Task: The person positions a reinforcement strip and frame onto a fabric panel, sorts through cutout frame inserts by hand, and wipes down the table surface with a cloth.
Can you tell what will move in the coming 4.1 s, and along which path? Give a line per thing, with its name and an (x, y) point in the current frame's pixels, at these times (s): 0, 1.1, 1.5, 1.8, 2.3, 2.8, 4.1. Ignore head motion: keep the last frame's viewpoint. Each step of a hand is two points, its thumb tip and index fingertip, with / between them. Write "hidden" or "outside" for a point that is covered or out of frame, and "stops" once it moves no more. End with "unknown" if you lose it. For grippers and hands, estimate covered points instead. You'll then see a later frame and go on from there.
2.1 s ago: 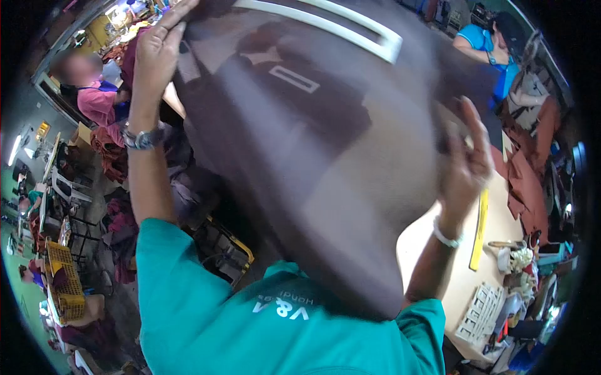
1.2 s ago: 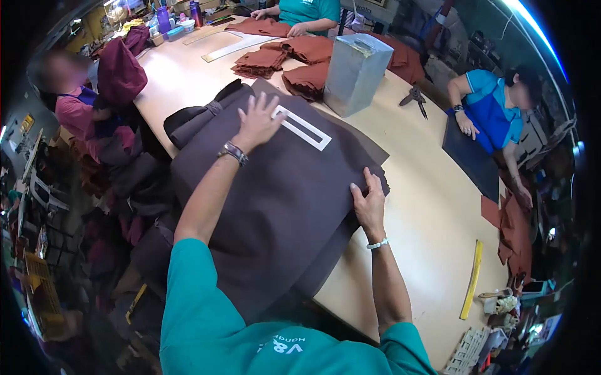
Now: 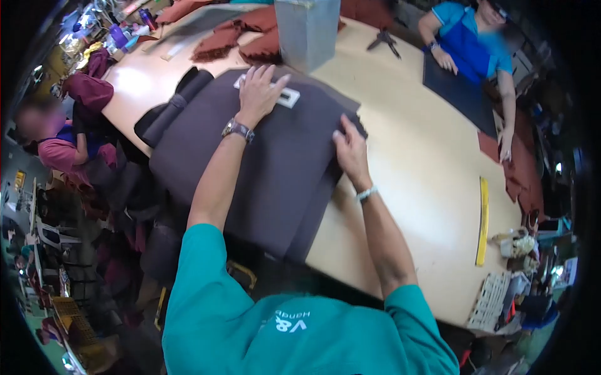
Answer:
dark fabric panel with white frame attached: (258, 159) (265, 160) (244, 160) (240, 161) (252, 145) (267, 142) (296, 160)
hammer: hidden (359, 172) (289, 177) (294, 172) (307, 176) stops
left hand: (286, 80)/(273, 66) (301, 101)/(280, 82) (303, 103)/(279, 84) (303, 103)/(279, 84) (294, 99)/(282, 81) (301, 87)/(317, 70) (425, 295)/(435, 275)
right hand: (336, 134)/(343, 118) (390, 152)/(402, 131) (314, 140)/(320, 109) (320, 141)/(323, 117) (402, 227)/(416, 212) (447, 343)/(454, 344) (430, 345)/(450, 341)

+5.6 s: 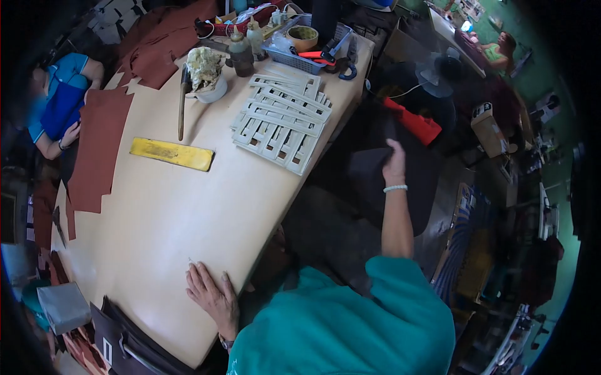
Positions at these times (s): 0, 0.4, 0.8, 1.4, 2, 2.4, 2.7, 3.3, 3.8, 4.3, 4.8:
plain dark fabric panel: (387, 169) (241, 159) (213, 233) (191, 258) (187, 283) (204, 272) (201, 264) (196, 265) (201, 275) stops
yellow strip: (171, 154) (171, 154) (171, 154) (171, 154) (171, 154) (171, 154) (160, 152) (86, 151) (170, 264) (172, 276) (172, 270)
left hand: (223, 277)/(199, 264) (242, 295)/(164, 270) (210, 301)/(205, 290) (197, 336)/(192, 324) (177, 326)/(146, 323) (216, 315)/(184, 291) (232, 318)/(193, 290) (237, 319)/(196, 284) (237, 318)/(211, 300) (195, 320)/(166, 319) (183, 313)/(157, 312)
right hand: (389, 140)/(386, 136) (188, 275)/(195, 267) (197, 276)/(188, 256) (172, 260)/(152, 246) (171, 281)/(160, 250) (219, 260)/(214, 241) (189, 167)/(194, 151) (92, 192)/(86, 172) (202, 264)/(192, 235) (228, 246)/(226, 212) (199, 248)/(190, 224)

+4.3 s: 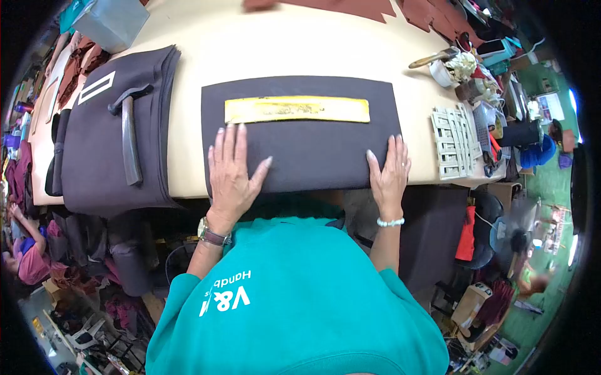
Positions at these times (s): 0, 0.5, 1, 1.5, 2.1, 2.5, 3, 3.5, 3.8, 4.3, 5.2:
yellow strip: (297, 110) (298, 108) (299, 98) (301, 94) stops
left hand: (267, 161)/(241, 126) (256, 142)/(232, 112) (252, 131)/(237, 104) (258, 127)/(241, 101) stops
right hand: (368, 154)/(394, 138) (357, 128)/(374, 109) (355, 118)/(366, 103) (350, 119)/(365, 101) stops

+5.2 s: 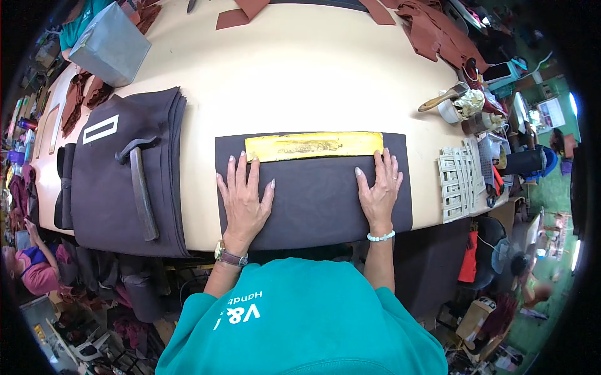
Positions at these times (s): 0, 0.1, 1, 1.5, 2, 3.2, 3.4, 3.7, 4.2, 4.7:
left hand: (270, 185)/(254, 159) (270, 185)/(254, 159) (270, 184)/(255, 160) (269, 184)/(255, 160) (270, 183)/(255, 161) (262, 178)/(256, 161) (261, 179)/(256, 161) (259, 180)/(256, 160) (262, 174)/(257, 161) (259, 170)/(257, 160)

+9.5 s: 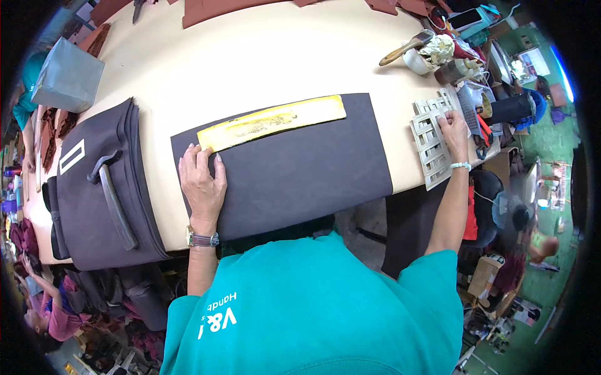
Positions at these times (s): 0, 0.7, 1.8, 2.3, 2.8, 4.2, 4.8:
white rectangular frame insert: hidden hidden hidden hidden (450, 112) (286, 152) (271, 149)
pile of white frame inserts: (435, 141) (433, 140) (433, 143) (436, 141) (433, 146) (423, 136) (423, 136)
left hand: (214, 159)/(209, 150) (214, 158)/(209, 150) (217, 159)/(210, 150) (216, 159)/(211, 150) (216, 158)/(210, 151) (215, 132)/(220, 114) (224, 155)/(222, 116)
right hand: (439, 117)/(444, 118) (436, 118)/(438, 115) (431, 116)/(433, 122) (421, 117)/(423, 113) (424, 108)/(424, 108) (324, 136)/(332, 117) (313, 139)/(320, 120)

